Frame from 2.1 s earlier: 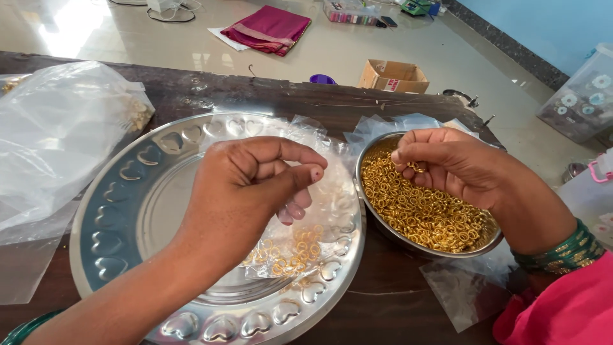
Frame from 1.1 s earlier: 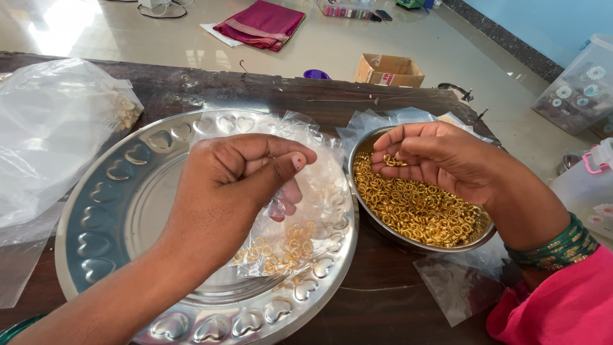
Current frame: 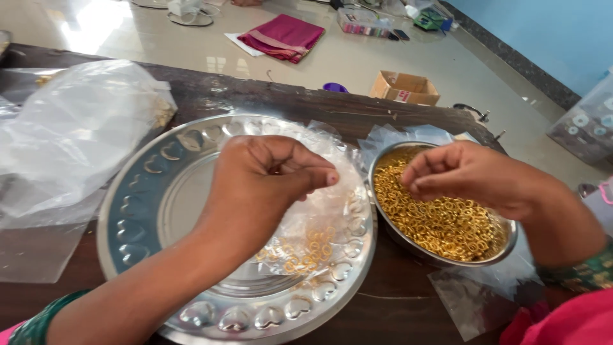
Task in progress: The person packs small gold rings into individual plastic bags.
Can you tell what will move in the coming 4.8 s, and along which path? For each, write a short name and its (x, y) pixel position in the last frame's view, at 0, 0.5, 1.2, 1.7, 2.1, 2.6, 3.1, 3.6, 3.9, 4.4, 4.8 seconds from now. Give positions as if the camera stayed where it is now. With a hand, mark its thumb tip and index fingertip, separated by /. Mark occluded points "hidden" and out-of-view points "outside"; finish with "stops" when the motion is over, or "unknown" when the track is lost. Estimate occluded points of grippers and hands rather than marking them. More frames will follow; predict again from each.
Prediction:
small clear plastic bag: (330, 187) (339, 174) (352, 159) (345, 163) (342, 171) (339, 177) (335, 181) (328, 158) (342, 150) (339, 135) (261, 263)
bunch of small gold rings: hidden hidden hidden (452, 163) (390, 142) (364, 145) (333, 197) (329, 182) (349, 173) (343, 156) (263, 278)
left hand: (329, 176)/(329, 178) (338, 174)/(315, 182) (335, 176)/(343, 177) (336, 177)/(321, 180) (341, 187)/(325, 186) (348, 197)/(338, 175) (342, 170)/(347, 176) (333, 154)/(339, 161) (326, 157)/(326, 174) (303, 135)/(316, 150) (260, 102)/(277, 99)
right hand: (413, 178)/(405, 179) (377, 193)/(353, 169) (397, 151)/(381, 150) (474, 192)/(469, 193) (369, 173)/(365, 162) (354, 169)/(351, 160) (346, 158)/(343, 160) (337, 158)/(323, 133) (372, 127)/(376, 138) (379, 117)/(351, 100) (287, 270)/(264, 236)

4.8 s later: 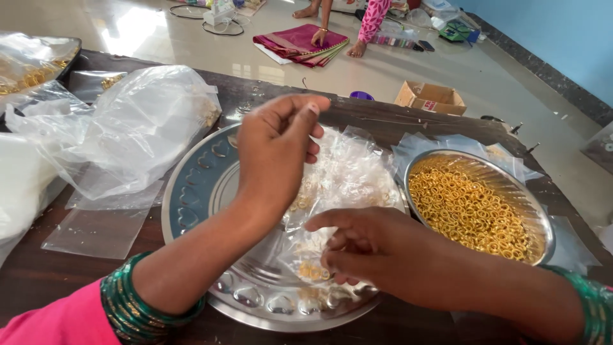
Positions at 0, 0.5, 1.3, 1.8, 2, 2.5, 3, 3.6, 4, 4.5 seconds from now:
small clear plastic bag: (493, 311) (493, 311) (440, 232) (432, 215) (427, 204) (420, 189) (422, 189) (432, 186) (434, 169) (426, 163)
bunch of small gold rings: hidden hidden hidden hidden hidden hidden hidden hidden (436, 207) (447, 189)
left hand: (314, 108)/(329, 106) (329, 129)/(345, 128) (410, 230)/(423, 195) (390, 200)/(391, 188) (386, 200)/(386, 200) (391, 195)/(377, 203) (412, 222)/(411, 182) (398, 197)/(395, 200) (394, 186)/(388, 191) (389, 177)/(382, 182)
right hand: (331, 266)/(307, 233) (465, 216)/(452, 201) (432, 221)/(416, 177) (434, 198)/(423, 152) (455, 183)/(425, 150) (420, 212)/(424, 163) (418, 216)/(414, 208) (471, 162)/(452, 171) (429, 216)/(424, 202) (455, 177)/(438, 180)

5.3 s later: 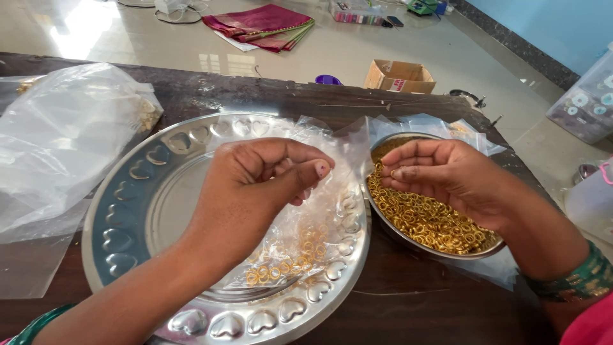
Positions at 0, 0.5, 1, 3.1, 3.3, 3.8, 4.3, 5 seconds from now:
small clear plastic bag: (350, 153) (344, 154) (335, 172) (263, 270) stops
small clear plastic bag: hidden hidden hidden hidden (511, 249) (551, 233) (437, 150) (339, 183)
bunch of small gold rings: (418, 162) (430, 153) (373, 154) (256, 284) stops
left hand: (322, 170)/(329, 168) (320, 174)/(319, 175) (319, 185)/(321, 180) (288, 133)/(298, 120) (292, 136)/(303, 121) (294, 137)/(306, 125) (313, 140)/(331, 144) (322, 180)/(323, 185)
right hand: (403, 169)/(387, 161) (434, 161)/(419, 160) (345, 167)/(344, 165) (540, 246)/(540, 218) (509, 261)/(520, 235) (568, 222)/(562, 218) (470, 130)/(477, 99) (349, 201)/(343, 158)

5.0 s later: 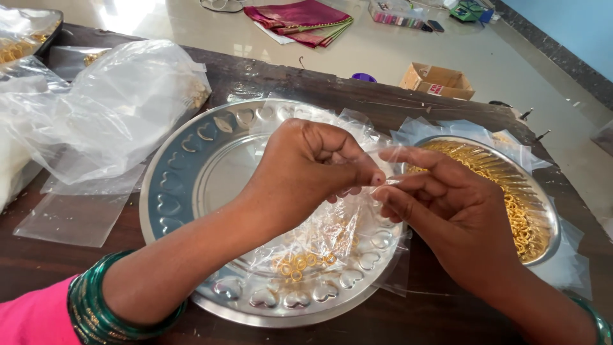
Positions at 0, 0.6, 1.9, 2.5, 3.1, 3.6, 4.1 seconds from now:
small clear plastic bag: (385, 180) (376, 168) (395, 171) (390, 175) (378, 170) stops
left hand: (370, 174)/(370, 180) (375, 170)/(366, 175) (381, 182)/(387, 146) (374, 179)/(365, 175) (368, 164)/(361, 166) (367, 166)/(361, 166) (366, 168)/(363, 166)
right hand: (392, 199)/(389, 156) (464, 168)/(459, 171) (403, 190)/(380, 196) (414, 212)/(422, 209) (450, 173)/(444, 173) (456, 160)/(439, 162) (456, 161)/(433, 159)

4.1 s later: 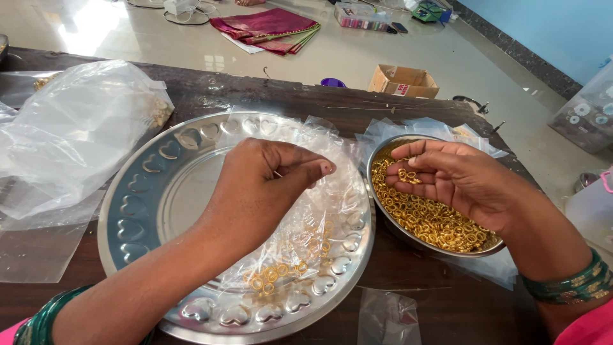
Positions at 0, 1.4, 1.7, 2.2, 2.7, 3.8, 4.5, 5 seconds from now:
small clear plastic bag: (337, 174) (337, 176) (335, 173) (340, 169) (331, 160) (328, 171) (319, 162) (237, 274)
bunch of small gold rings: (408, 176) (424, 160) (480, 136) (427, 129) (371, 126) (326, 151) (323, 184) (229, 293)
left hand: (323, 172)/(323, 170) (321, 171)/(325, 168) (321, 170)/(316, 170) (333, 174)/(304, 183) (335, 177)/(308, 177) (343, 185)/(299, 181) (309, 116)/(317, 115) (249, 74)/(269, 74)
right hand: (415, 157)/(395, 157) (424, 148)/(412, 143) (487, 117)/(471, 119) (421, 136)/(413, 143) (356, 150)/(350, 152) (336, 152)/(329, 149) (339, 155)/(310, 119) (260, 252)/(236, 245)

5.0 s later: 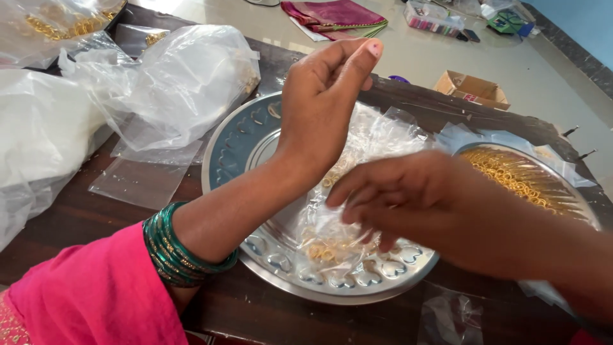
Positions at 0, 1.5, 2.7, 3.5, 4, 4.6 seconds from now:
small clear plastic bag: (452, 316) (482, 249) (468, 161) (466, 159) (465, 157) (471, 160)
left hand: (373, 47)/(381, 52) (439, 124)/(441, 142) (431, 161)/(432, 165) (428, 155)/(429, 160) (429, 155)/(428, 160) (432, 157)/(421, 162)
right hand: (361, 217)/(333, 208) (497, 301)/(476, 259) (507, 147)/(490, 133) (507, 155)/(497, 159) (499, 157)/(475, 160) (473, 195)/(461, 188)

